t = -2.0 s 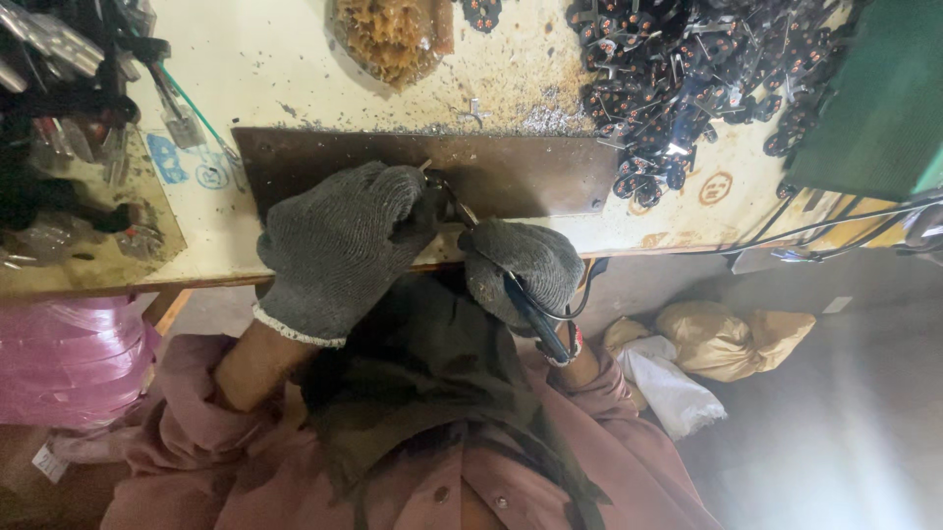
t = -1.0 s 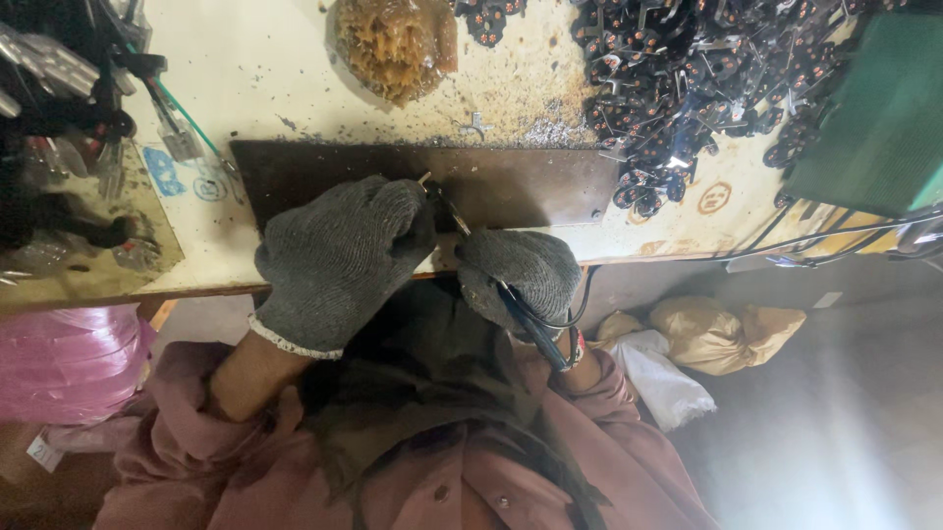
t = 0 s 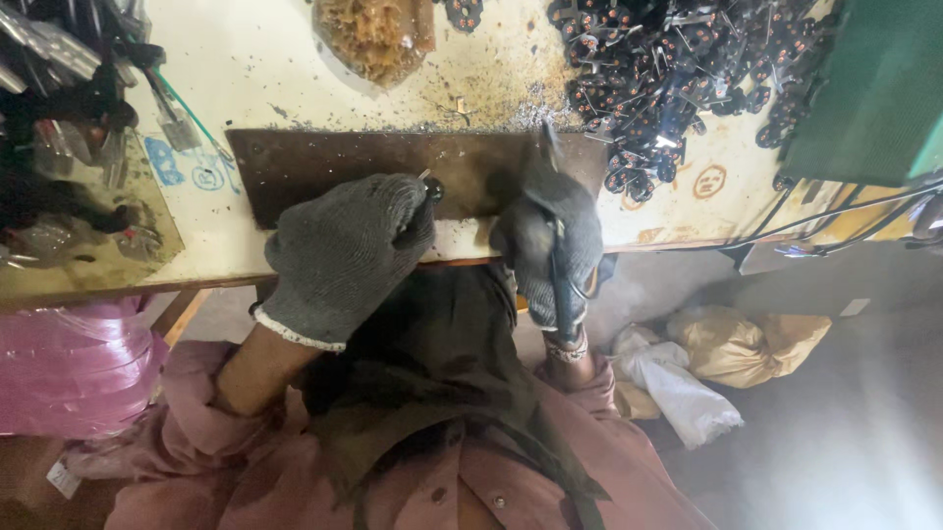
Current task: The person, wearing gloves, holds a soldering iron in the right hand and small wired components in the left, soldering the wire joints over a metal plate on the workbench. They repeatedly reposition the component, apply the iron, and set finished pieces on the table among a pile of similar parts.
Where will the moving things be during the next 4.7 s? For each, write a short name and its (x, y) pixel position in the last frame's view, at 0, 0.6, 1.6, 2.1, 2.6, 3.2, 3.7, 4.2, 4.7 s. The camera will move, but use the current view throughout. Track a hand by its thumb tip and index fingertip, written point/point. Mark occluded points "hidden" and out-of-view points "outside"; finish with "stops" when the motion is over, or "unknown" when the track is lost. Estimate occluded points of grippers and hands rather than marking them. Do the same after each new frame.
soldering iron: (560, 243) (502, 220) (536, 247) (537, 264) (536, 259) (506, 256) (504, 239) (505, 236) (515, 283)
short cable with round black switch contact: (430, 190) (435, 184) (442, 205) (432, 207) (417, 201) (410, 207) (435, 194) (431, 191) (436, 185)
left hand: (426, 205)/(420, 193) (457, 242)/(427, 196) (424, 239)/(424, 219) (423, 248)/(425, 236) (414, 221)/(403, 206) (411, 237)/(408, 227) (424, 213)/(417, 195) (423, 207)/(411, 191) (422, 199)/(414, 182)
right hand: (554, 234)/(535, 245) (471, 201)/(503, 167) (456, 235)/(469, 218) (464, 254)/(481, 217) (471, 231)/(480, 214) (470, 221)/(458, 192) (461, 208)/(471, 176) (441, 219)/(448, 167) (474, 264)/(485, 230)

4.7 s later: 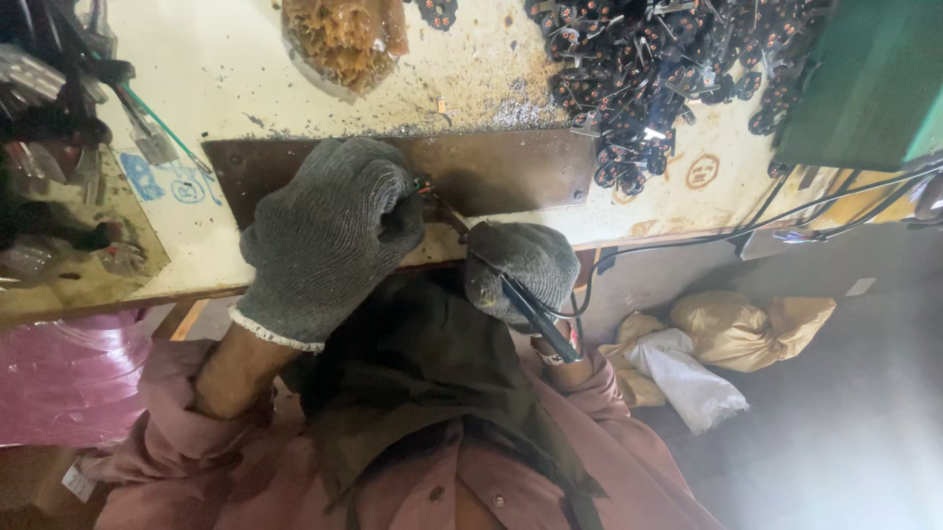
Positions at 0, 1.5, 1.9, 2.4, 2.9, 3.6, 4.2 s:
soldering iron: (507, 281) (492, 281) (494, 283) (596, 310) (555, 180) (544, 84) (547, 269)
short cable with round black switch contact: (421, 185) (422, 187) (420, 187) (374, 192) (384, 187) (382, 180) (381, 179)
left hand: (408, 201)/(399, 183) (412, 208)/(404, 193) (413, 208)/(402, 195) (378, 196)/(366, 194) (375, 202)/(363, 197) (373, 193)/(367, 189) (371, 194)/(362, 193)
right hand: (465, 263)/(474, 229) (454, 273)/(466, 243) (452, 267)/(462, 244) (553, 238)/(547, 224) (489, 75)/(558, 27) (505, 15)/outside (504, 208)/(507, 186)

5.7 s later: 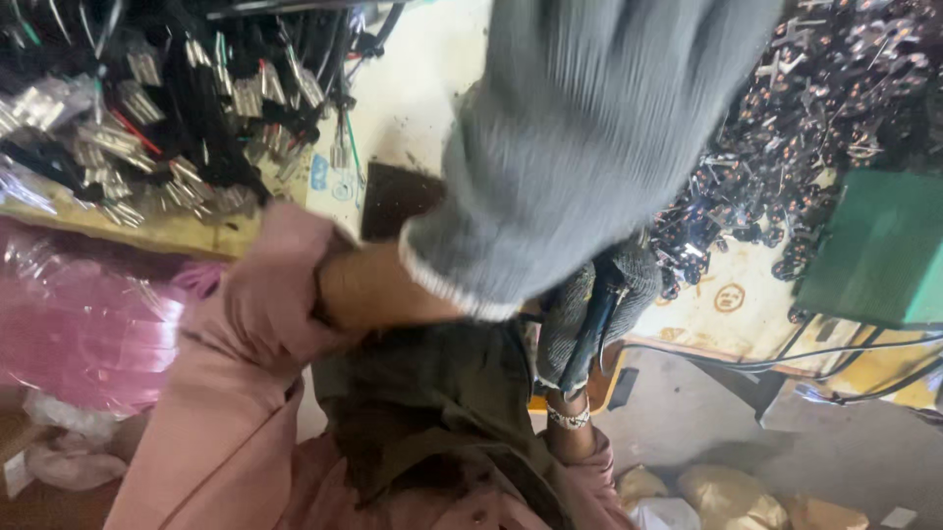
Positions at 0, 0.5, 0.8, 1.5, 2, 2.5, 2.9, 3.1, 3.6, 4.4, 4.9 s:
soldering iron: (601, 302) (591, 296) (598, 333) (620, 364) (570, 342) (572, 322) (572, 341) (545, 338) (576, 336) (565, 340) (574, 305)
black cable with red and green wires: hidden hidden (236, 239) (476, 274) (478, 280) (478, 301) (492, 299) (477, 286) (490, 305) (489, 305) (422, 173)
left hand: (741, 139)/(875, 34) (261, 30)/outside (179, 182)/(221, 148) (465, 288)/(469, 282) (473, 288)/(475, 268) (464, 308)/(481, 281) (480, 313)/(484, 290) (470, 297)/(479, 273) (480, 305)/(479, 294) (467, 311)/(472, 294) (457, 167)/(439, 169)
right hand: (577, 264)/(612, 257) (572, 243)/(582, 222) (536, 291)/(520, 273) (553, 291)/(556, 286) (504, 302)/(524, 287) (499, 295)/(505, 278) (499, 303)/(505, 293) (481, 303)/(512, 285) (505, 308)/(519, 293) (492, 322)/(522, 297) (533, 267)/(559, 267)

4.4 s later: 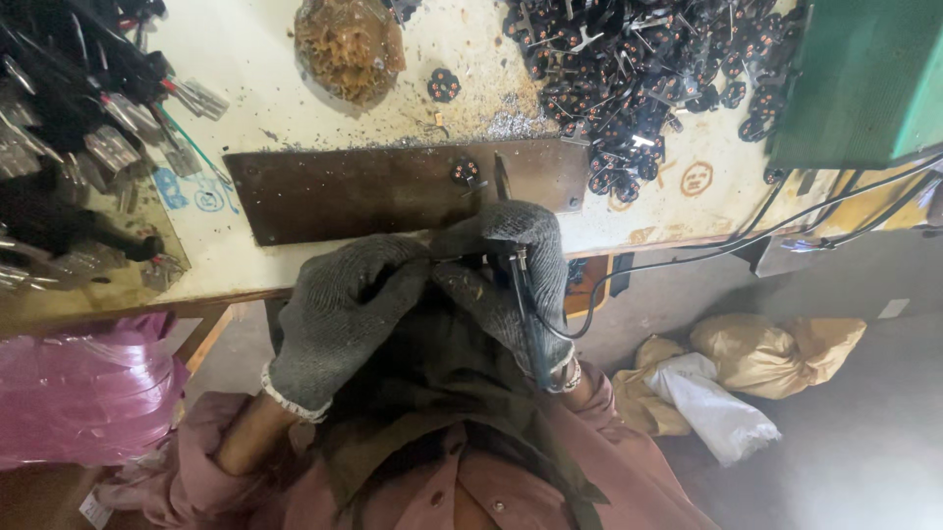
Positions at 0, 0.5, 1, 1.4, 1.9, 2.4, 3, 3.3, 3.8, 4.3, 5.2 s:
soldering iron: (520, 277) (516, 240) (516, 248) (482, 242) (510, 284) (503, 285) (504, 281) (506, 285) stops
black cable with red and green wires: (430, 262) (283, 141) (404, 212) (402, 205) (407, 204) (270, 305) stops
round black contact disc with metal tab: (464, 171) (464, 171) (457, 189) (423, 188) stops
left hand: (409, 275)/(410, 255) (325, 119)/(301, 131) (393, 221)/(381, 212) (411, 214)/(396, 203) (412, 218)/(402, 202) (426, 232)/(411, 219) (418, 201)/(404, 210) (417, 211)/(405, 213) (425, 219)/(409, 209) (422, 220)/(409, 213) (426, 228)/(409, 217)
right hand: (439, 279)/(461, 245) (459, 210)/(488, 201) (463, 222)/(485, 194) (437, 230)/(466, 195) (477, 264)/(480, 248) (464, 265)/(477, 250) (466, 264)/(476, 246) (470, 270)/(478, 252) (473, 272)/(480, 252) (473, 276)/(483, 256) (470, 275)/(478, 266)

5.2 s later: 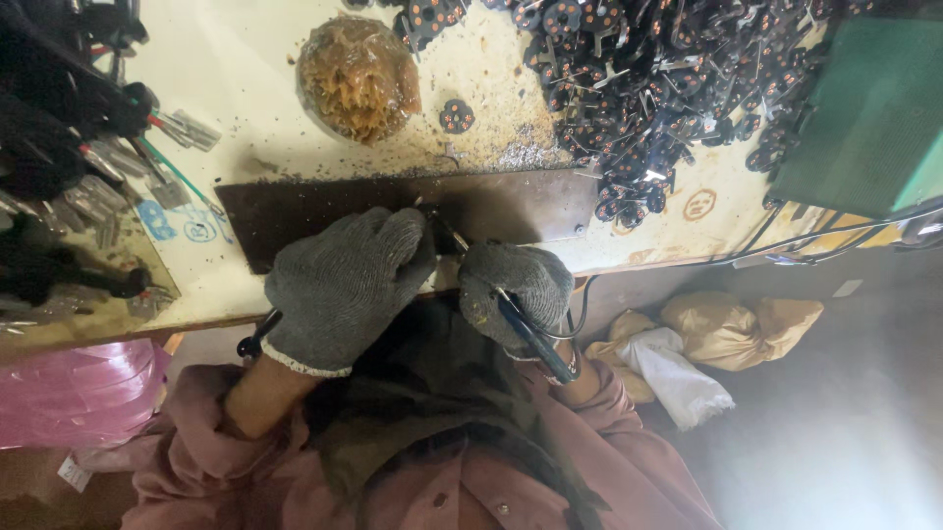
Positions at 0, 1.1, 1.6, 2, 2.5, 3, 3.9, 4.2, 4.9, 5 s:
soldering iron: (502, 299) (509, 285) (491, 298) (524, 293) (516, 285) (529, 284) (492, 275) (501, 278) (496, 270) (496, 266)
black cable with red and green wires: (267, 327) (266, 334) (409, 225) (426, 253) (430, 253) (428, 241) (422, 261) (423, 239) (261, 326) (261, 325)
round black contact disc with metal tab: (426, 211) (423, 209) (425, 203) (447, 213) (435, 227) (424, 214) (424, 223) stops
left hand: (427, 245)/(410, 234) (425, 228)/(406, 224) (428, 221)/(411, 215) (414, 281)/(428, 243) (425, 281)/(423, 271) (424, 260)/(423, 250) (404, 276)/(407, 257) (419, 248)/(409, 234) (416, 244)/(407, 223) (417, 240)/(408, 220)
right hand: (467, 284)/(475, 274) (452, 254)/(450, 232) (434, 291)/(438, 257) (462, 265)/(482, 235) (450, 260)/(446, 248) (456, 252)/(504, 215) (438, 249)/(437, 222) (447, 247)/(450, 222) (428, 261)/(441, 211) (445, 245)/(456, 210)

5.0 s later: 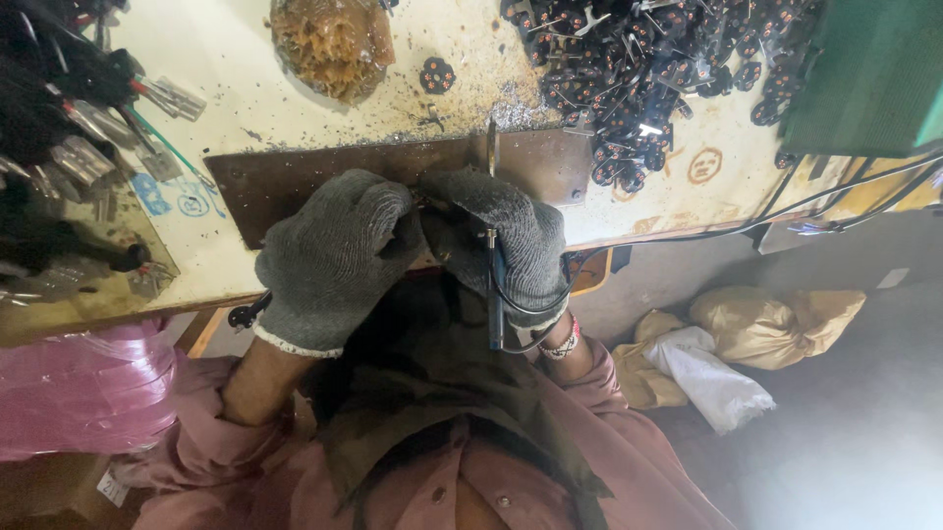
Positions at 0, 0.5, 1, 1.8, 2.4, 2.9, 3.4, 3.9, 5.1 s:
soldering iron: (492, 238) (502, 285) (505, 285) (496, 294) (497, 289) (578, 271) (569, 167) (519, 221) (539, 240)
black cable with red and green wires: (259, 305) (258, 306) (267, 307) (265, 307) (263, 309) (259, 312) (224, 316) (366, 198) (359, 257)
round black contact disc with metal tab: (420, 197) (419, 201) (422, 203) (422, 200) (421, 199) (419, 202) (379, 202) (375, 192) (412, 231)
round black contact disc with metal tab: hidden hidden hidden hidden hidden hidden hidden (474, 160) (454, 160)
left hand: (413, 219)/(402, 196) (413, 220)/(405, 204) (418, 237)/(408, 218) (423, 235)/(415, 218) (421, 235)/(410, 215) (411, 224)/(398, 207) (370, 215)/(360, 210) (363, 203)/(355, 206) (356, 282)/(349, 236)
right hand: (440, 220)/(448, 182) (478, 286)/(475, 258) (473, 294)/(474, 262) (460, 291)/(462, 275) (462, 283)/(465, 265) (560, 248)/(537, 239) (507, 121)/(530, 88) (474, 183)/(492, 157) (490, 184)/(525, 161)

